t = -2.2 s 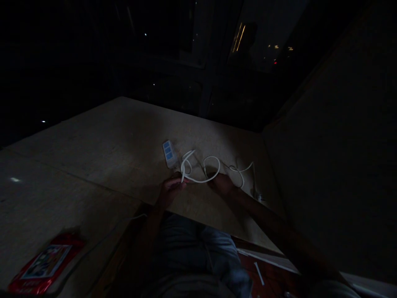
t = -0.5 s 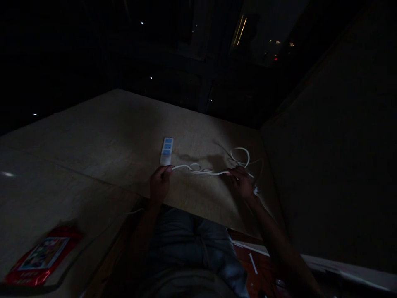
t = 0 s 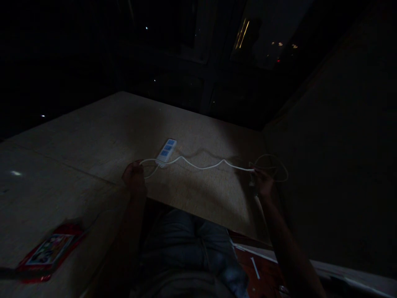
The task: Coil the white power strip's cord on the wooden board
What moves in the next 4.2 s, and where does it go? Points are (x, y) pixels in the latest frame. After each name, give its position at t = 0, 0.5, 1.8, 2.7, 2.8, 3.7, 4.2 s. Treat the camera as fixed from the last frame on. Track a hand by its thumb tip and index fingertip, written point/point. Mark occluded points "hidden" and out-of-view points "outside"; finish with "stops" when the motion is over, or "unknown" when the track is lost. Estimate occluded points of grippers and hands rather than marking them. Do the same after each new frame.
white power strip with cord: (166, 151) (166, 152) (167, 150) (168, 150) (168, 150) (177, 147) (180, 144)
left hand: (139, 164)/(142, 166) (161, 177)/(162, 177) unknown
right hand: (252, 171)/(252, 170) (251, 165)/(252, 164) (232, 167)/(226, 168) (255, 192)/(253, 191) (257, 191)/(256, 190) outside (304, 142)/(286, 142)

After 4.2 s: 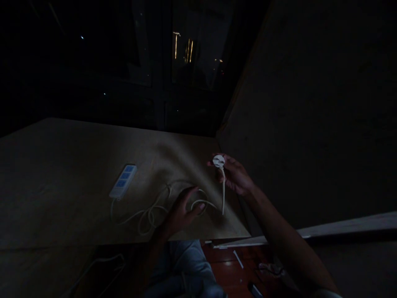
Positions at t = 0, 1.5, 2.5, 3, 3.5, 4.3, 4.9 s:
white power strip with cord: (123, 181) (133, 182) (129, 186) (124, 193) (120, 198) (120, 198) (123, 196)
left hand: (200, 204)/(198, 189) (209, 202)/(206, 189) (169, 197)/(181, 194) (159, 208)/(178, 202) (178, 215)/(173, 208) (188, 226)/(183, 222) (192, 228)/(193, 219)
right hand: (222, 159)/(215, 158) (210, 192)/(206, 197) (193, 223)/(187, 212) (207, 210)/(207, 202) (194, 225)/(190, 211) (196, 229)/(190, 217) (186, 224)/(185, 214)

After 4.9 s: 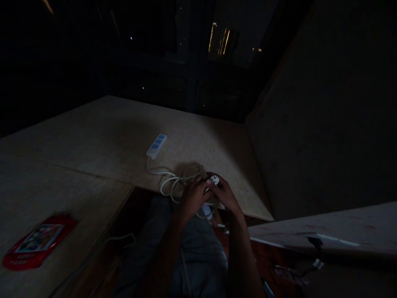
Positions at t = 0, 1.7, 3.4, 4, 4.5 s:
white power strip with cord: (157, 146) (153, 138) stops
right hand: (207, 180)/(206, 175) (282, 158)/(282, 167) (247, 179)/(224, 182) (212, 188)/(210, 187) (219, 183)/(219, 185)

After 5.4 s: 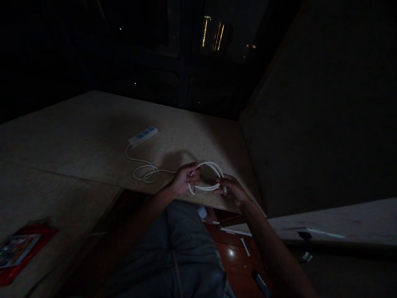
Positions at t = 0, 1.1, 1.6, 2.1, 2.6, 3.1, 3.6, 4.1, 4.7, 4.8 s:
left hand: (200, 165)/(202, 169) (207, 181)/(206, 173) (200, 183)/(203, 173) (197, 169)/(195, 168) (197, 152)/(198, 161) (207, 170)/(207, 167) (207, 173)/(206, 168) (190, 160)/(193, 164) (188, 157)/(203, 171) (186, 155)/(203, 171)
right hand: (216, 180)/(216, 180) (218, 177)/(217, 179) (225, 178)/(223, 183) (249, 176)/(247, 179) (228, 176)/(226, 177) (219, 176)/(212, 174) (212, 173)/(207, 169) (196, 179)/(193, 173) (222, 185)/(221, 171) (215, 186)/(212, 171)

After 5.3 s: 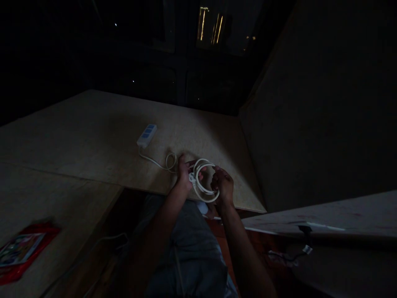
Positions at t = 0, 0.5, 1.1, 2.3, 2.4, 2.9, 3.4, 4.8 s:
white power strip with cord: (147, 136) (146, 135) (146, 133) (150, 128) (150, 129) (153, 124) hidden (159, 126)
right hand: (216, 167)/(214, 171) (216, 163)/(214, 168) (216, 160)/(212, 166) (218, 166)/(222, 143) (214, 170)/(211, 143) (215, 176)/(208, 152) unknown

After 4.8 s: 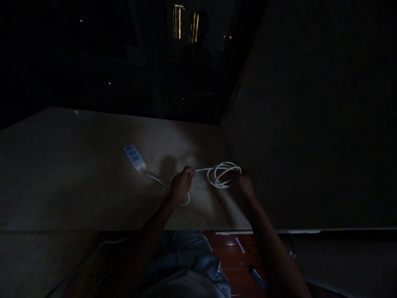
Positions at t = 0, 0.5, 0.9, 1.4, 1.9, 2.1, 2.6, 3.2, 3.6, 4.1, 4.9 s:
white power strip with cord: (135, 157) (134, 158) (132, 160) (129, 162) (133, 158) (133, 159) (133, 159) (133, 161) (133, 161) (132, 162) (132, 165)
left hand: (193, 173)/(194, 172) (181, 189)/(188, 184) (184, 188)/(181, 174) (181, 178)/(188, 174) (185, 191)/(188, 193) (185, 196)/(195, 184) (181, 179)/(182, 182) (186, 180)/(185, 181) (189, 186)/(190, 183) (186, 182)/(187, 190) (185, 192)/(189, 194)
right hand: (231, 171)/(225, 174) (257, 167)/(252, 168) (261, 168)/(255, 167) (245, 175)/(245, 175) unknown

